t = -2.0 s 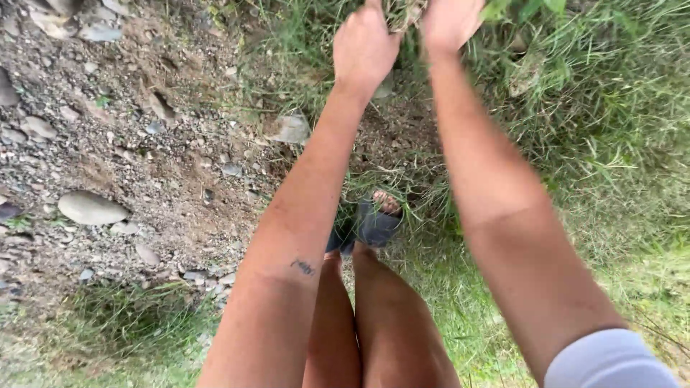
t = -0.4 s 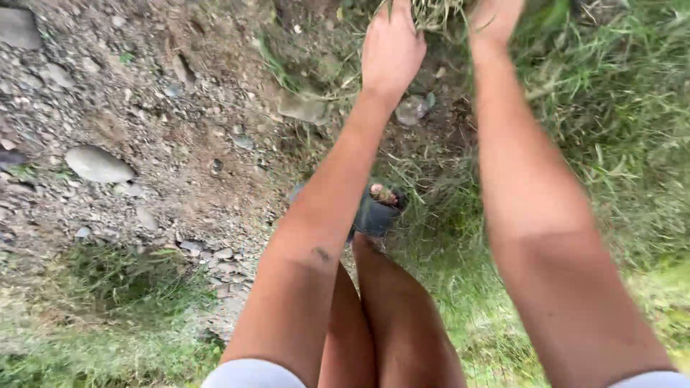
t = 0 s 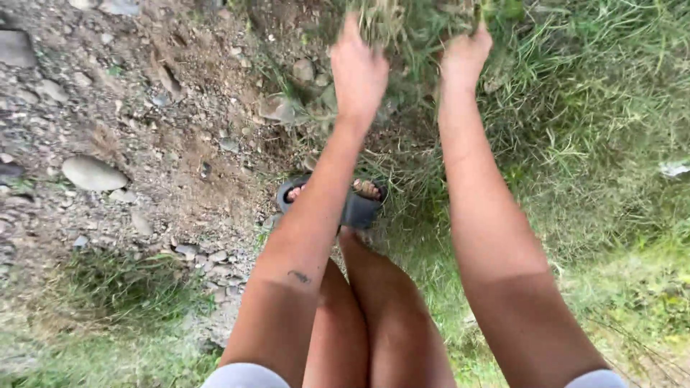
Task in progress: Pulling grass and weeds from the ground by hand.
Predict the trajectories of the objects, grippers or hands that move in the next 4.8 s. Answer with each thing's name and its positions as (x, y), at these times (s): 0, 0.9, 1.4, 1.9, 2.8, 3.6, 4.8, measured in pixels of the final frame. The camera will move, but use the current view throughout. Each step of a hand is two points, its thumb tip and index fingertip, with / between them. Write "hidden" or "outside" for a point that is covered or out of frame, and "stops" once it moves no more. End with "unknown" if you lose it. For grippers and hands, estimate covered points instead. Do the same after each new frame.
tangled clump of green grass: (415, 27) (577, 146) outside outside outside hidden hidden
left hand: (383, 65)/(364, 25) (531, 185)/(532, 155) outside outside outside outside outside
right hand: (462, 38)/(484, 15) (598, 200)/(569, 208) outside outside outside outside outside

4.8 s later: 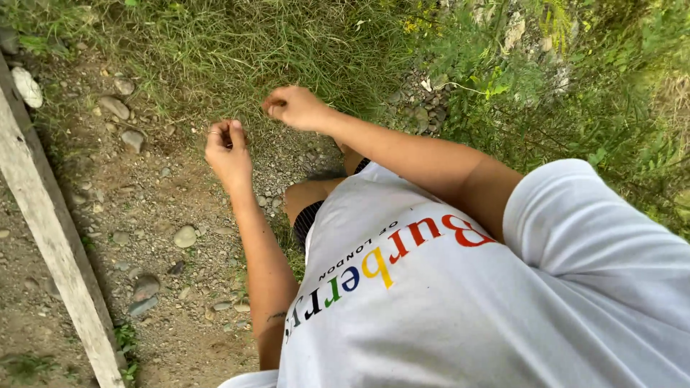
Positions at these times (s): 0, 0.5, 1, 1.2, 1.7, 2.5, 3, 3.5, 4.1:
bunch of long green and dry grass: hidden hidden hidden hidden hidden hidden hidden (281, 43) (284, 65)
left hand: (236, 121)/(238, 128) (254, 138)/(257, 142) (265, 167)/(271, 170) (283, 156)/(289, 157) (318, 130)/(321, 129) (299, 126)/(301, 125) (295, 104)/(296, 104) (267, 36)/(261, 60) (301, 69)/(303, 72)
right hand: (271, 110)/(265, 103) (284, 108)/(278, 106) (302, 55)/(303, 52) (302, 58)/(300, 63) (319, 65)/(321, 72) (252, 73)/(261, 74) (263, 39)/(269, 47) (291, 58)/(289, 62) (326, 78)/(327, 77)

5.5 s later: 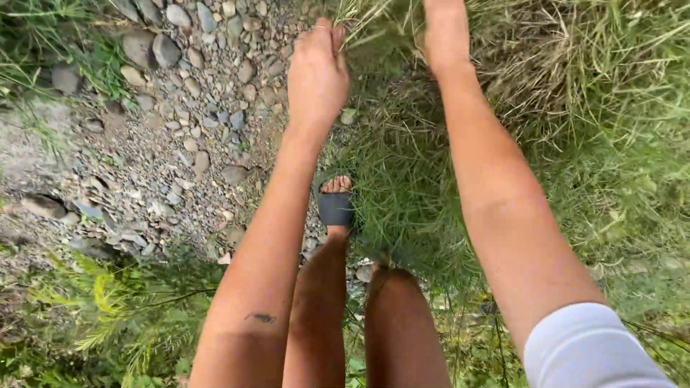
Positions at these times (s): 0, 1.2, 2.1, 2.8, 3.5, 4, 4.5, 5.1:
bunch of long green and dry grass: (377, 24) (635, 207) hidden hidden hidden hidden hidden hidden
left hand: (337, 42)/(328, 30) (584, 263)/(546, 242) unknown
right hand: (435, 20)/outside (571, 233)/(546, 232) unknown

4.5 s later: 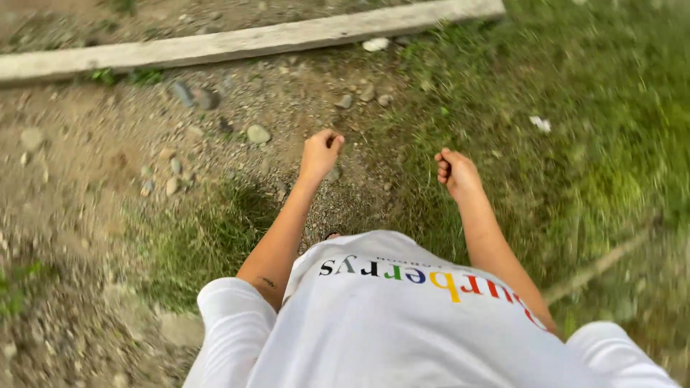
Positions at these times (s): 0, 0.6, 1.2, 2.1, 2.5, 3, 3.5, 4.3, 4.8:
left hand: (342, 139)/(340, 142) (405, 107)/(403, 112) (497, 46)/(493, 54) outside outside outside outside outside outside
right hand: (446, 150)/(441, 159) (497, 161)/(487, 167) (587, 92)/(580, 99) outside outside outside outside outside outside

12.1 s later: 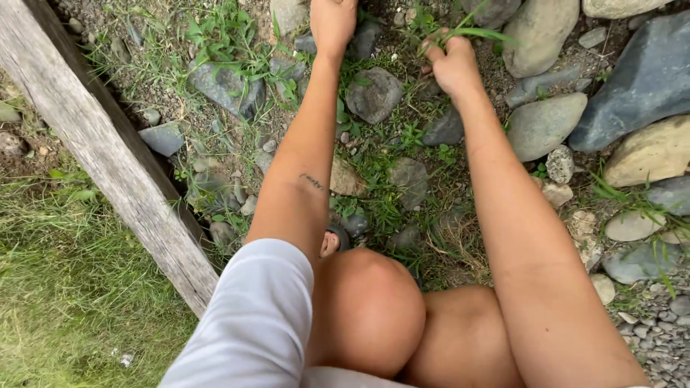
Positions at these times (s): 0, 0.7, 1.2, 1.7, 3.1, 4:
bunch of leafy weeds with roots: hidden (296, 75) (329, 94) (367, 114) (548, 156) (541, 178)
small weed tuft with long blades: (453, 32) (430, 30) hidden hidden hidden hidden
left hand: outside (275, 90)/(275, 69) unknown
right hand: (426, 45)/(424, 45) (417, 33)/(421, 27) (391, 16)/(397, 23) unknown

